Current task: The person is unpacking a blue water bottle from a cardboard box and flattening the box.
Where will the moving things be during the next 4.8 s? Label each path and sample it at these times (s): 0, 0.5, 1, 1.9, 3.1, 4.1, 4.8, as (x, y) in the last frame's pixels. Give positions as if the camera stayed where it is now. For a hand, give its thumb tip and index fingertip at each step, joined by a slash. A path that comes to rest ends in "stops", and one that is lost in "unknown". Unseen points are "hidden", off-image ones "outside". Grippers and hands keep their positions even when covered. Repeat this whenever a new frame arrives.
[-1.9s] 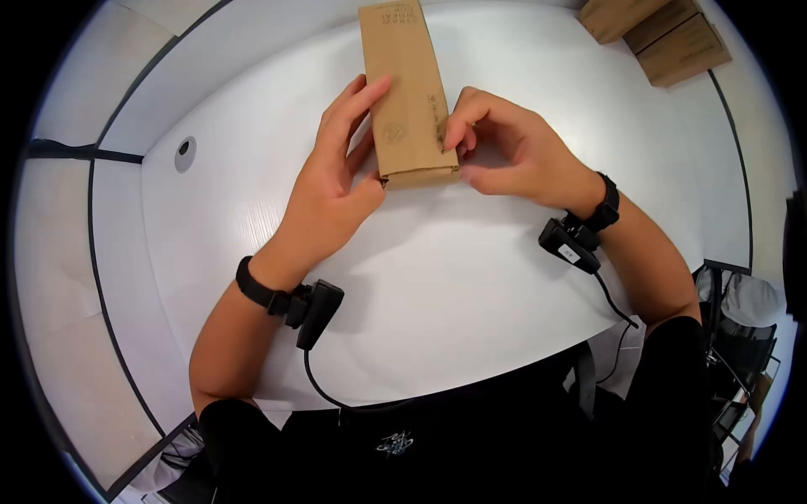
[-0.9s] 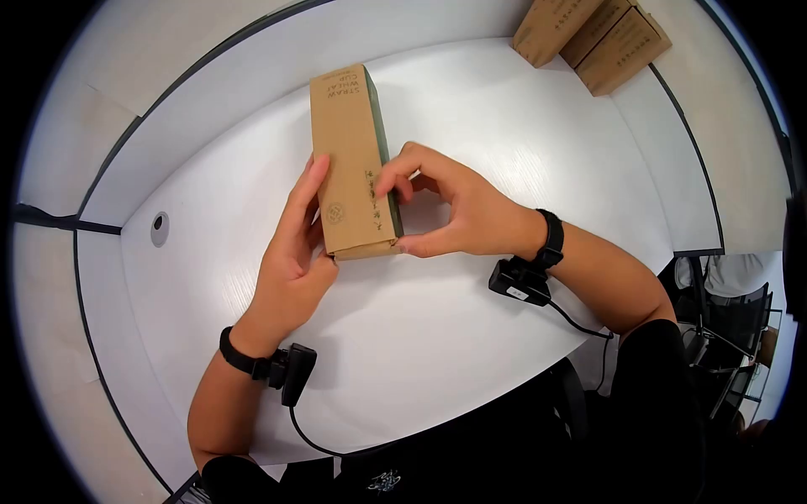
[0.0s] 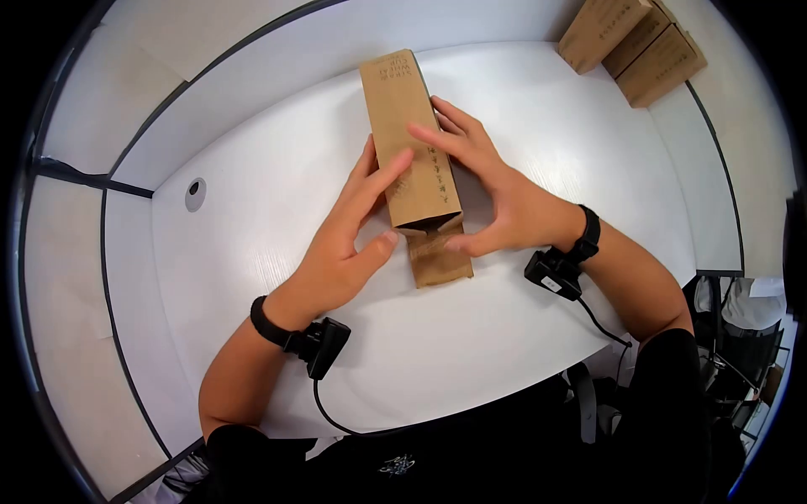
long brown cardboard box: (409, 141) (406, 145) (404, 141) (393, 149) (398, 152) stops
left hand: (390, 236)/(405, 163) (406, 243)/(412, 165) (403, 238)/(411, 165) (414, 247)/(397, 165) (406, 241)/(397, 173) (407, 253)/(398, 183) (400, 241)/(397, 179)
right hand: (449, 246)/(413, 143) (443, 245)/(410, 145) (431, 241)/(407, 147) (431, 241)/(393, 153) unknown

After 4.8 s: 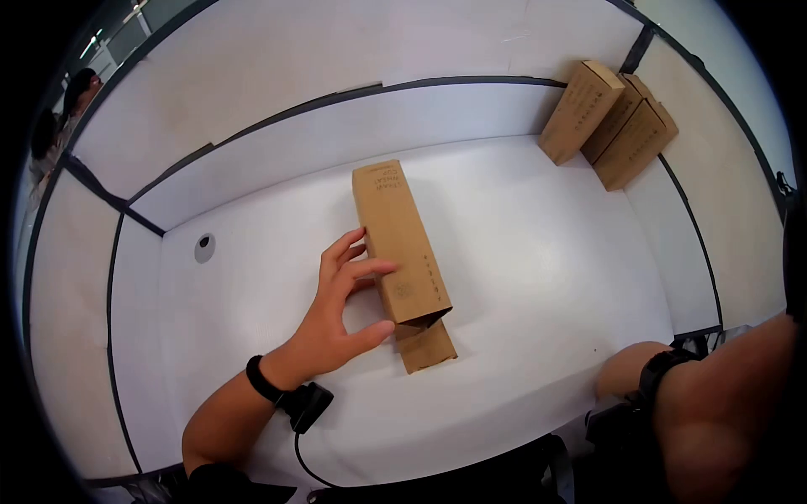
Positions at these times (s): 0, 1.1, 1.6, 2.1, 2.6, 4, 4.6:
long brown cardboard box: (397, 243) (391, 246) (378, 240) (370, 245) (380, 246) (369, 233) (376, 241)
left hand: (393, 317)/(393, 264) (398, 330)/(393, 262) (389, 311)/(371, 233) (401, 309)/(377, 226) (382, 312)/(376, 235) (362, 306)/(347, 231) (372, 313)/(361, 232)

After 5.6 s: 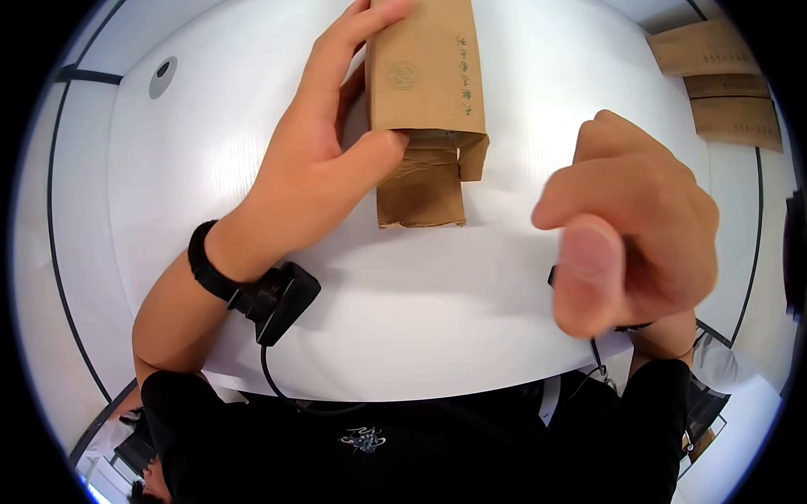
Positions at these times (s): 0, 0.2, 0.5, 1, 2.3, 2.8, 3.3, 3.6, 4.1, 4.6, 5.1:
long brown cardboard box: (425, 53) (427, 50) (428, 37) (449, 37) (453, 53) (454, 53) (462, 56) (461, 41) (452, 21) (423, 24) (423, 24)
blue water bottle with grey cap: hidden hidden hidden hidden (406, 244) (469, 287) (514, 304) (521, 289) (598, 386) (565, 152) (432, 62)
left hand: (384, 178)/(393, 58) (394, 185)/(401, 57) (378, 145)/(386, 34) (413, 175)/(436, 54) (403, 162)/(423, 48) (428, 182)/(423, 39) (443, 205)/(377, 8) (437, 179)/(386, 17) (382, 149)/(433, 68) (461, 282)/(496, 142) (434, 190)/(412, 61)
right hand: (515, 220)/(533, 206) (444, 209)/(441, 188) (455, 183)/(443, 151) (477, 201)/(488, 166) (452, 338)/(434, 334) (530, 405)/(528, 404) (582, 419)/(571, 430) (593, 424)/(583, 439) (716, 282)/(699, 270) (635, 61)/(624, 78) (543, 100)/(548, 31)

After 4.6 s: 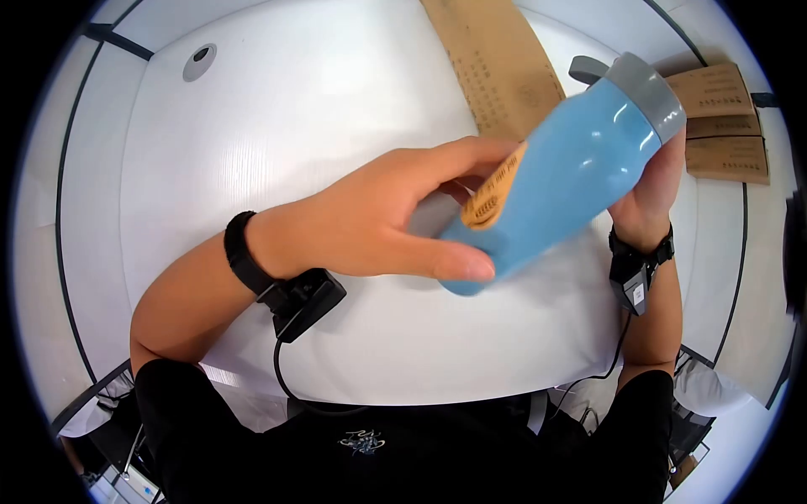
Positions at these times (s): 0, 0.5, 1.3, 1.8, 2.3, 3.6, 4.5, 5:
blue water bottle with grey cap: (564, 174) (467, 91) (474, 131) (481, 148) (484, 147) (489, 152) (501, 155) (502, 132)
left hand: (479, 270)/(510, 161) (464, 193)/(448, 88) (478, 194)/(454, 105) (477, 173)/(459, 120) (479, 166)/(463, 118) (491, 179)/(465, 116) (489, 182)/(473, 121) (477, 205)/(460, 86)
right hand: (626, 102)/(615, 116) (548, 131)/(560, 77) (495, 176)/(508, 168) (511, 173)/(518, 142) (511, 171)/(521, 150) (517, 165)/(531, 146) (517, 175)/(506, 101) (493, 228)/(485, 118)

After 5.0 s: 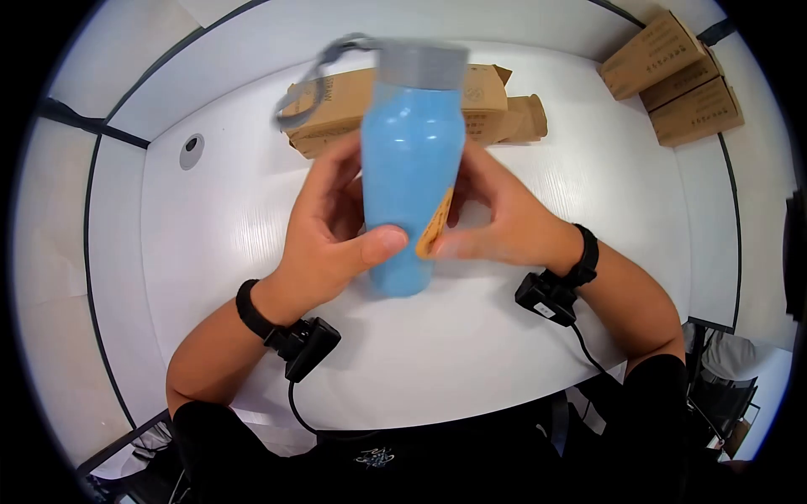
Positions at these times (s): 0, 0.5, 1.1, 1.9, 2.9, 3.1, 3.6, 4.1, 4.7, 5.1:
blue water bottle with grey cap: (411, 174) (464, 154) (537, 80) (589, 32) stops
left hand: (402, 238)/(382, 142) (413, 214)/(403, 154) (367, 184)/(335, 109) (367, 183)/(381, 133) (371, 183)/(391, 155) (371, 188)/(389, 161) (376, 186)/(393, 164) stops
right hand: (428, 253)/(412, 162) (437, 217)/(431, 151) (494, 144)/(508, 107) (579, 66)/(579, 76) (533, 404)/(547, 394) (519, 404)/(535, 396) (530, 417)/(541, 417) (500, 391)/(502, 387) (449, 413)/(441, 441) (454, 408)/(452, 420)

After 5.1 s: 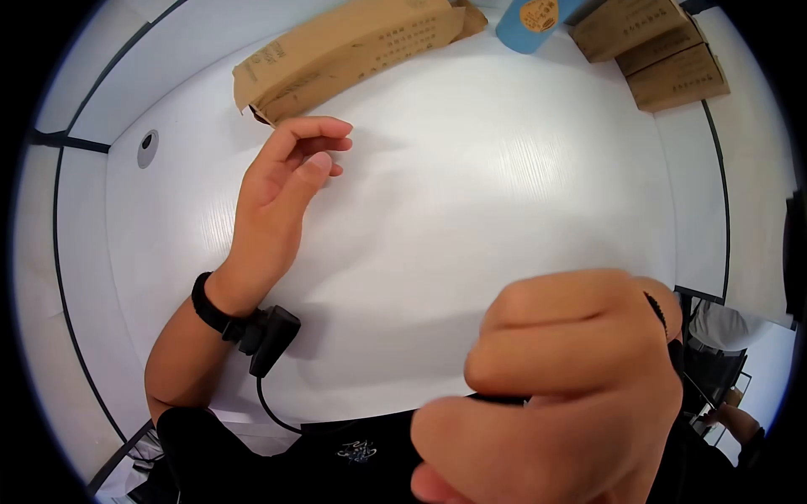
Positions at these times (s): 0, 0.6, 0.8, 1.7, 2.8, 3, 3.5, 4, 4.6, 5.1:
long brown cardboard box: (349, 50) (349, 50) (349, 50) (333, 76) (405, 65) (398, 61) (404, 68) (394, 72) (385, 70) (398, 81)
left hand: (330, 164)/(348, 141) (327, 165)/(341, 135) (333, 178)/(343, 144) (334, 171)/(348, 147) (312, 145)/(321, 104) (302, 143)/(332, 114) (310, 141)/(339, 116) (341, 150)/(340, 117) (294, 134)/(336, 116) (366, 182)/(331, 88)
right hand: (421, 413)/(415, 431) (435, 105)/(422, 44) (449, 75)/(461, 34) (449, 68)/(444, 61) (506, 43)/(494, 39) (501, 45)/(492, 39) (490, 49)/(483, 39) (452, 63)/(487, 25) (447, 73)/(466, 18) (439, 72)/(478, 13)

